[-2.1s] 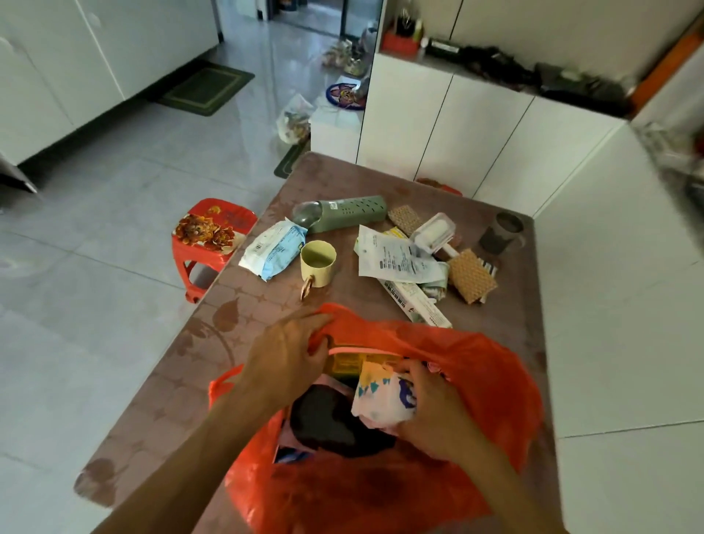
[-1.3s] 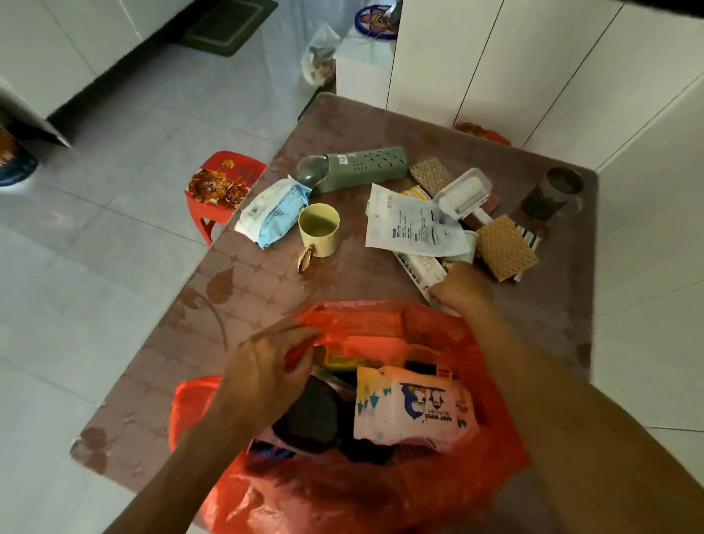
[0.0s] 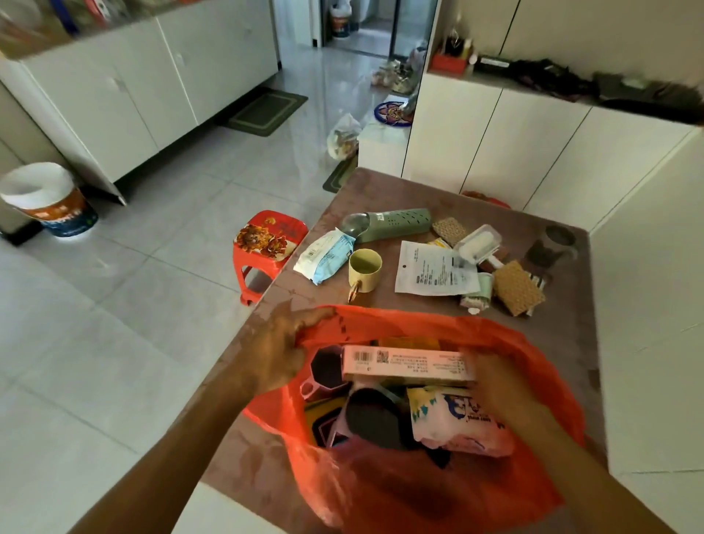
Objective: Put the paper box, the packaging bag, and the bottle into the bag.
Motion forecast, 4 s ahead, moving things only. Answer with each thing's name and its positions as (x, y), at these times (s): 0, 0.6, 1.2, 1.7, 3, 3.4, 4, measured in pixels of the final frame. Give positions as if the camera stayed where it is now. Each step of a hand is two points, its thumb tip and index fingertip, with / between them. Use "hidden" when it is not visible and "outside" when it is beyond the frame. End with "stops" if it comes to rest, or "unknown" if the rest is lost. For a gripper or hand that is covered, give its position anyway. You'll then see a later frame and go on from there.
red plastic bag: (424, 440) (420, 384) (428, 399) (424, 419) (435, 397) (399, 411) (398, 409)
long green and white paper box: (409, 364) (421, 347) stops
flat white pouch with green flower shape: (436, 270) (431, 267) (437, 235) (387, 424) (397, 451) (378, 418) (378, 418)
small mint green container: (477, 292) (477, 292) (477, 292) (477, 292) (481, 273) (459, 458) (470, 457)
left hand: (314, 342)/(347, 312) (369, 339)/(368, 324) (349, 360)/(349, 326) (335, 366)/(341, 305) (411, 383)/(407, 370) (423, 531)/(443, 521) (459, 476)/(437, 445)
right hand: (461, 372)/(450, 347) (443, 283)/(440, 264) (471, 240)/(462, 235) (402, 379)/(394, 375) (478, 283)/(479, 254) (474, 465)/(427, 440) (490, 449)/(456, 419)

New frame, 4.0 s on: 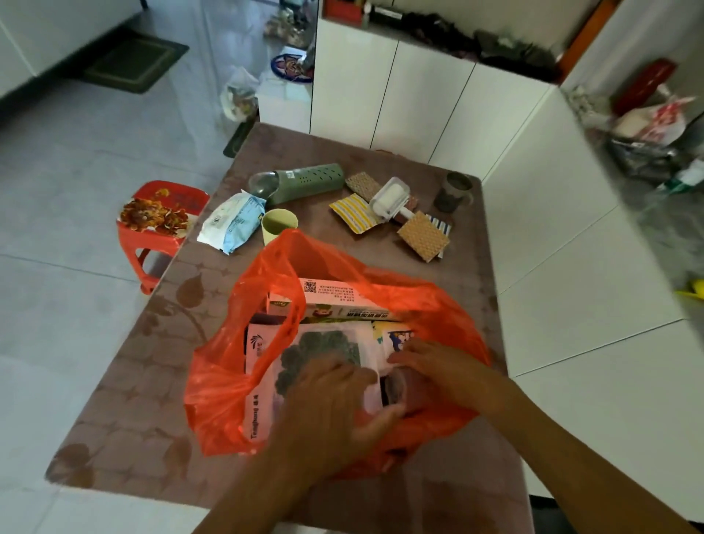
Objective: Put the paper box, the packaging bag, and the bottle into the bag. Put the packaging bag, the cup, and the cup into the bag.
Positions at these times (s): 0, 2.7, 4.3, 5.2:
red plastic bag: (330, 358) (349, 310) (360, 324) (359, 341)
small mint green container: (403, 388) hidden (417, 385) (417, 385)
yellow striped sponge: (356, 214) (353, 241) (314, 353) (314, 353)
blue striped sponge: (439, 227) (439, 227) (439, 227) (431, 244)
left hand: (394, 403)/(372, 382) (298, 301)/(310, 283) (300, 300)/(298, 267) (300, 301)/(302, 260)
right hand: (418, 377)/(387, 358) (371, 235)/(365, 222) (429, 253)/(431, 262) (457, 234)/(453, 233)

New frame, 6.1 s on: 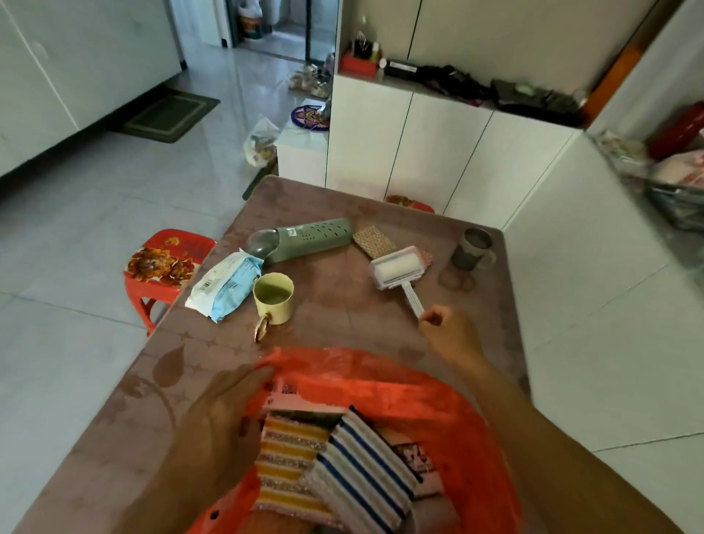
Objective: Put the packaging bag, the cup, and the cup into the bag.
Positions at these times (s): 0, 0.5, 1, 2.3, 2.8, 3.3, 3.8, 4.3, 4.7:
red plastic bag: (368, 440) (338, 451) (343, 473) (273, 485) (339, 509) (346, 485) (343, 483) (349, 491) (344, 499)
white lint roller with clear cover: (398, 269) (398, 270) (395, 331) (220, 462) stops
yellow cup with gold ring handle: (274, 298) (274, 298) (274, 298) (275, 300) (305, 446) (304, 488) outside (209, 511) outside
left hand: (256, 435)/(275, 377) (261, 403)/(280, 373) (217, 423)/(237, 409) (192, 437)/(215, 380) (180, 511)/(159, 483) outside/(157, 506) (94, 499)/(117, 486) (53, 484)/(108, 445) outside/(134, 456)
right hand: (421, 323)/(420, 320) (410, 308)/(416, 300) (420, 374)/(415, 375) (278, 317)/(277, 318) (307, 428)/(303, 445) (303, 486)/(296, 479) outside/(209, 530) outside/(172, 523) outside/(236, 493)

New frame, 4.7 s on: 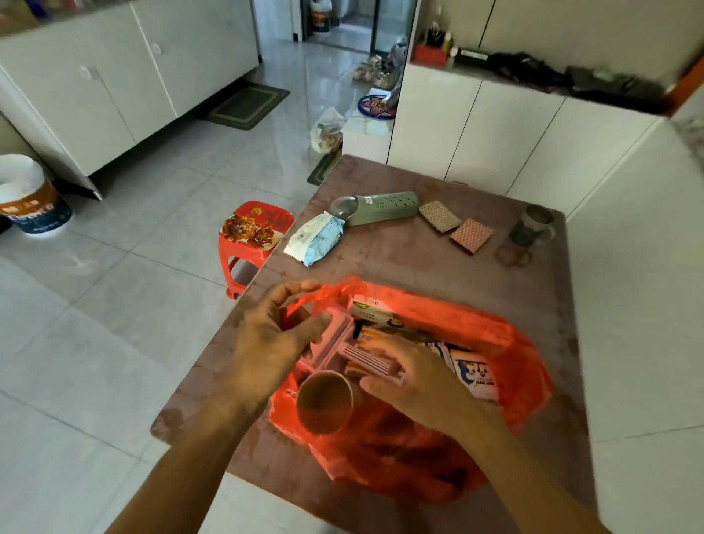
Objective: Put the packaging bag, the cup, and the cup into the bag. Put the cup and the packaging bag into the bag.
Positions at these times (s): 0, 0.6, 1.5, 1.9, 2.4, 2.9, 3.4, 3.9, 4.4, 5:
red plastic bag: (412, 396) (364, 374) (364, 374) (364, 374) (364, 374) (364, 374) (395, 387) (406, 381) (403, 377) (440, 390)
pink woven sponge: (471, 236) (471, 236) (471, 236) (461, 236) (456, 200) (440, 226) (506, 283) (389, 340) (405, 339) (405, 339)
tan woven sponge: (439, 216) (439, 216) (439, 216) (439, 216) (439, 216) (435, 224) (492, 292) (374, 365) (378, 369) (378, 369)
left hand: (329, 313)/(323, 283) (456, 327)/(423, 260) (540, 281)/(514, 233) (483, 242)/(465, 209) (465, 237)/(446, 215) (479, 237)/(455, 215) (492, 358)/(469, 351) (519, 476)/(487, 460) (531, 460)/(510, 447) (611, 337)/(604, 330)
right hand: (361, 379)/(360, 338) (498, 365)/(492, 340) (534, 259)/(532, 240) (461, 244)/(463, 212) (464, 201)/(460, 180) (446, 235)/(441, 222) (536, 313)/(515, 284) (423, 387)/(397, 325) (546, 426)/(542, 425) (576, 281)/(580, 279)

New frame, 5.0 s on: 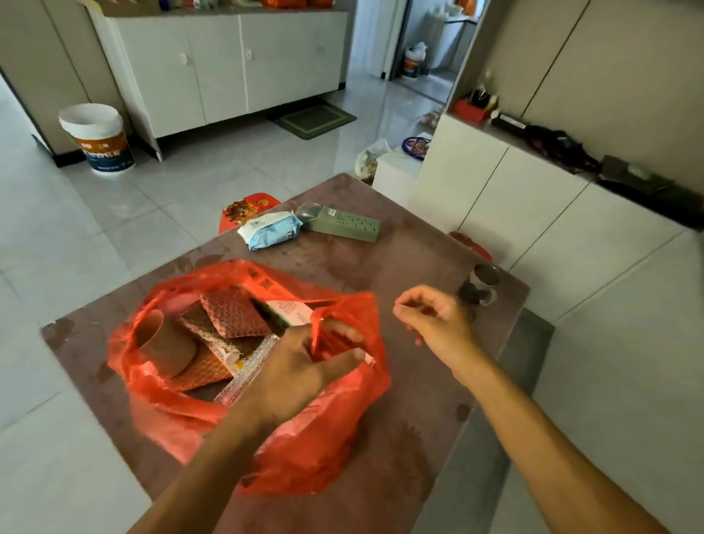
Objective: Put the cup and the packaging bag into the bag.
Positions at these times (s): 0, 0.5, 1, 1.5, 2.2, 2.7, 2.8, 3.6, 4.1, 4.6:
red plastic bag: (253, 374) (273, 359) (276, 367) (249, 365) (256, 384) (262, 317) (262, 317) (262, 317) (246, 374) (283, 366)
dark translucent cup with pale rim: (479, 285) (480, 282) (384, 276) (314, 366) hidden hidden hidden (281, 323) hidden hidden
blue and white wipes pack: (271, 229) (271, 229) (271, 229) (271, 229) (271, 229) (271, 229) (271, 229) (256, 234) (275, 358) (280, 349)
left hand: (361, 355)/(359, 347) (414, 331)/(406, 332) (369, 380)/(353, 367) (322, 407)/(311, 403) (226, 351)/(234, 318) (230, 242)/(219, 205) (244, 243)/(234, 207) (244, 243)/(259, 229) (243, 359)/(293, 316) (282, 264)/(295, 241)
right hand: (395, 310)/(396, 309) (474, 304)/(477, 290) (403, 270)/(409, 253) (325, 366)/(318, 367) (282, 317)/(279, 319) (251, 243)/(264, 227) (252, 240)/(273, 221) (278, 268)/(298, 252) (312, 349)/(319, 332) (290, 281)/(298, 263)

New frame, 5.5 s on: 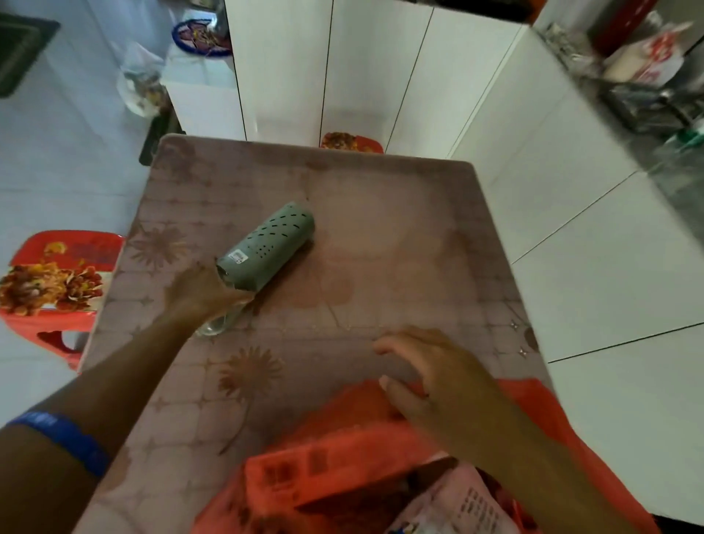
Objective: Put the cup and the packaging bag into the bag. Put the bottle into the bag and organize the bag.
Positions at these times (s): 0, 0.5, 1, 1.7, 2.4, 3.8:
red plastic bag: (418, 473) outside outside outside outside (395, 329)
green perforated bottle-shaped holder: (260, 260) (384, 386) outside outside hidden hidden
left hand: (254, 301)/(218, 274) outside/(276, 446) outside outside unknown
right hand: (384, 375)/(372, 345) outside outside outside unknown

